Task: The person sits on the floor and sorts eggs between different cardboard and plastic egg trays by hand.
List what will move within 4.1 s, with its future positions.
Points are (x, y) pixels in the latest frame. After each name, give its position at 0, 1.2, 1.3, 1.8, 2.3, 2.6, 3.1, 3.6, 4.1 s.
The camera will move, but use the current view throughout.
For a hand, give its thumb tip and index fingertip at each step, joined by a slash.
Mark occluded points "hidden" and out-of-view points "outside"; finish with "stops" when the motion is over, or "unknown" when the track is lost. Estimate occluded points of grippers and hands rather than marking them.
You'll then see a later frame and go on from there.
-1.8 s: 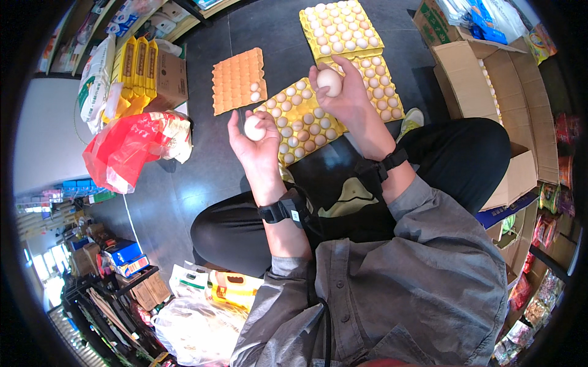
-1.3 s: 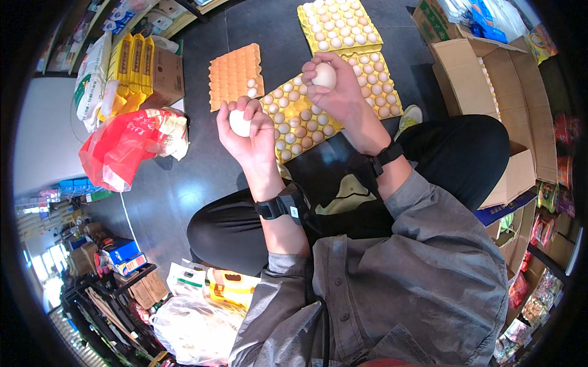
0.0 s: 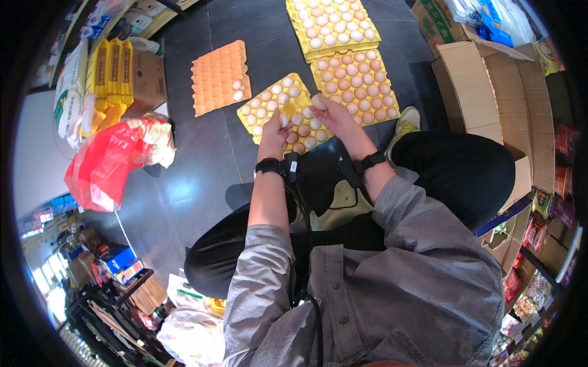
white egg: (284, 119) (294, 108) stops
pale beige egg: (319, 102) (305, 102) (305, 103) (292, 108) (302, 101) stops
white egg: hidden hidden hidden hidden hidden (262, 129) (252, 128) (253, 90) (251, 120)
white egg: hidden hidden hidden hidden hidden (272, 123) (271, 114) (294, 72) (341, 88)
left hand: (278, 108)/(282, 110) (298, 108)/(290, 103) (297, 110)/(291, 105) (282, 117)/(277, 114) (269, 129)/(260, 128) (267, 129)/(259, 128) (254, 125)/(249, 126) (235, 82)/(249, 74) (239, 104)/(247, 108)
right hand: (320, 96)/(315, 99) (304, 106)/(307, 99) (304, 106)/(307, 99) (291, 105)/(291, 99) (274, 127)/(273, 118) (275, 127)/(275, 120) (270, 117)/(272, 110) (308, 68)/(290, 70) (339, 64)/(340, 75)

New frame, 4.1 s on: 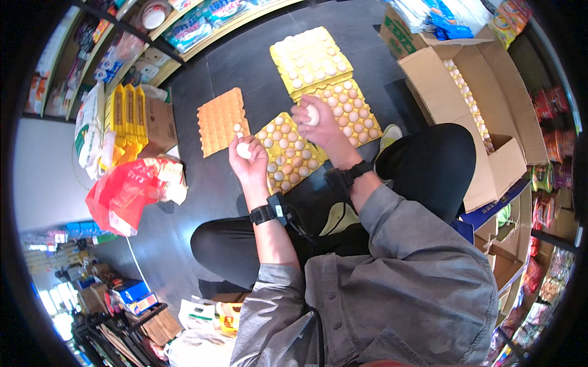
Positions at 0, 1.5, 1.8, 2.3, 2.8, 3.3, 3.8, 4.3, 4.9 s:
white egg: (244, 150) (250, 163) (244, 157) (257, 175) (268, 176) (265, 159) stops
white egg: (311, 115) (291, 127) (293, 126) (305, 140) (298, 157) (290, 150) (277, 150) (280, 152) (275, 150)
left hand: (234, 137)/(241, 140) (241, 147)/(245, 150) (234, 147)/(239, 149) (247, 171)/(254, 171) (265, 168)/(269, 169) (271, 157)/(266, 159) (275, 157)/(268, 155) (274, 157)/(268, 156) (260, 158)/(252, 152)
right hand: (306, 96)/(308, 104) (286, 111)/(286, 117) (291, 108)/(290, 115) (300, 131)/(295, 135) (299, 148)/(294, 152) (285, 151)/(288, 151) (280, 153)/(278, 146) (282, 154)/(281, 149) (327, 138)/(330, 137)

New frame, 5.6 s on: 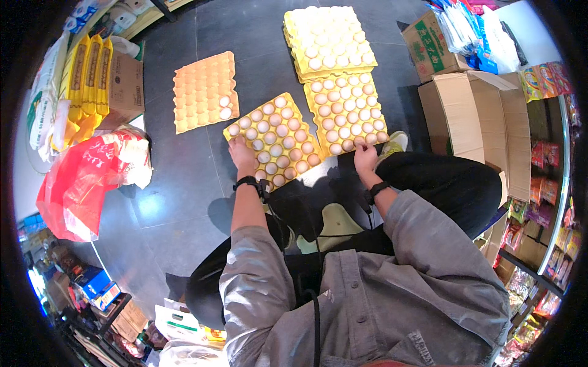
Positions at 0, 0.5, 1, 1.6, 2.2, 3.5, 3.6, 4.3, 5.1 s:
cream egg: (237, 140) (236, 142) (306, 145) (330, 162) (344, 163) (354, 96) (359, 87) (319, 122) (245, 139)
pale beige egg: (233, 130) (233, 130) (233, 130) (233, 130) (234, 129) (233, 103) (239, 97) (244, 173) (146, 163)
left hand: (245, 146)/(242, 135) (241, 149)/(235, 137) (309, 151)/(303, 139) (237, 151)/(243, 152) (241, 135)/(236, 126) (227, 84)/(233, 83) (232, 77)/(238, 79) (223, 123)/(248, 128) (135, 136)/(147, 127)
right hand: (359, 143)/(361, 144) (358, 143)/(360, 143) (310, 130)/(298, 139) (330, 152)/(329, 156) (341, 150)/(341, 155) (351, 80)/(347, 89) (355, 68)/(351, 77) (312, 89)/(289, 108) (243, 146)/(244, 133)

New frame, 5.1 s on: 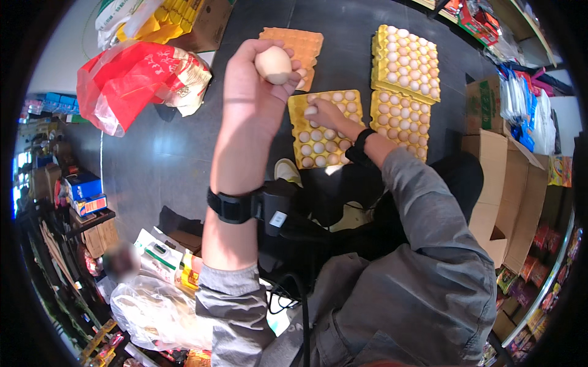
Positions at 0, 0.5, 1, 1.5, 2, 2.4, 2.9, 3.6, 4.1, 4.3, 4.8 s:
cream egg: (311, 111) (304, 123) stops
pale beige egg: (273, 65) (259, 54) (260, 69) (283, 93) (288, 93) (299, 110) stops
left hand: (269, 42)/(280, 43) (263, 40)/(270, 41) (269, 52)/(274, 55) (278, 73)/(285, 80) (252, 60)/(257, 63) (228, 57)/(234, 54) (243, 49)/(246, 48) (242, 51)/(249, 50) (245, 51)/(250, 51) (243, 49)/(249, 50) (249, 51)/(250, 48)
right hand: (307, 115)/(311, 106) (302, 122)/(305, 121) (303, 121)/(303, 125) (284, 115)/(290, 89) (290, 101)/(295, 88) (303, 113)/(304, 110) (301, 114)/(304, 115) (313, 101)/(313, 96) (313, 103)/(317, 97) (313, 96)/(321, 93) (322, 93)/(314, 94)

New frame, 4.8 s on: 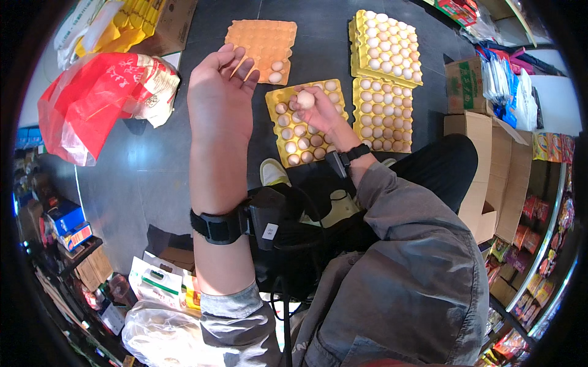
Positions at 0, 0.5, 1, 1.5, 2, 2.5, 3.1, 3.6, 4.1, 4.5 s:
pale beige egg: (306, 99) (321, 91) (363, 100) (404, 117) (384, 103) (348, 69) (279, 96) stops
left hand: (230, 51)/(229, 47) (253, 57)/(258, 60) (352, 72)/(367, 88) (390, 113)/(395, 102) (398, 102)/(393, 115) (310, 61)/(320, 88) (352, 88)/(358, 88) (362, 85)/(368, 90) (387, 98)/(386, 103) (393, 98)/(392, 105)
right hand: (305, 88)/(297, 90) (336, 57)/(310, 60) (389, 75)/(355, 75) (421, 85)/(402, 90) (429, 86)/(376, 64) (352, 79)/(341, 59) (273, 102)/(287, 96) (274, 99)/(286, 92) (280, 100)/(286, 93) (304, 92)/(308, 83)

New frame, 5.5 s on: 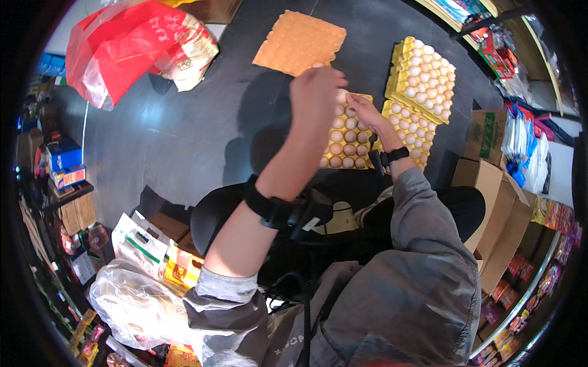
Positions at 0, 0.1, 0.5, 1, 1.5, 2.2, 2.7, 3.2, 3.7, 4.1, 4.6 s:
light brown egg: (341, 95) (346, 96) (351, 111) (346, 76) (347, 71) (347, 70) (336, 73) (390, 115) (435, 150) (435, 130) (346, 75)
white egg: (353, 99) (353, 99) (353, 99) (353, 99) (353, 99) (353, 97) (365, 95) (468, 160) (487, 171) (480, 146) (490, 134)
left hand: (331, 70)/(342, 73) (317, 71)/(324, 74) (349, 82)/(356, 97) (333, 52)/(348, 63) (338, 53)/(348, 62) (339, 54)/(346, 61) (329, 55)/(335, 61) (390, 89)/(392, 97) (432, 119)/(432, 137) (424, 103)/(432, 117) (349, 80)/(343, 77)
right hand: (347, 95)/(340, 96) (355, 96)/(341, 95) (375, 103)/(361, 83) (353, 107)/(356, 97) (353, 104)/(354, 97) (351, 99)/(357, 97) (371, 92)/(355, 92) (457, 121)/(442, 130) (471, 130)/(462, 142) (467, 113)/(451, 119) (473, 107)/(462, 109)

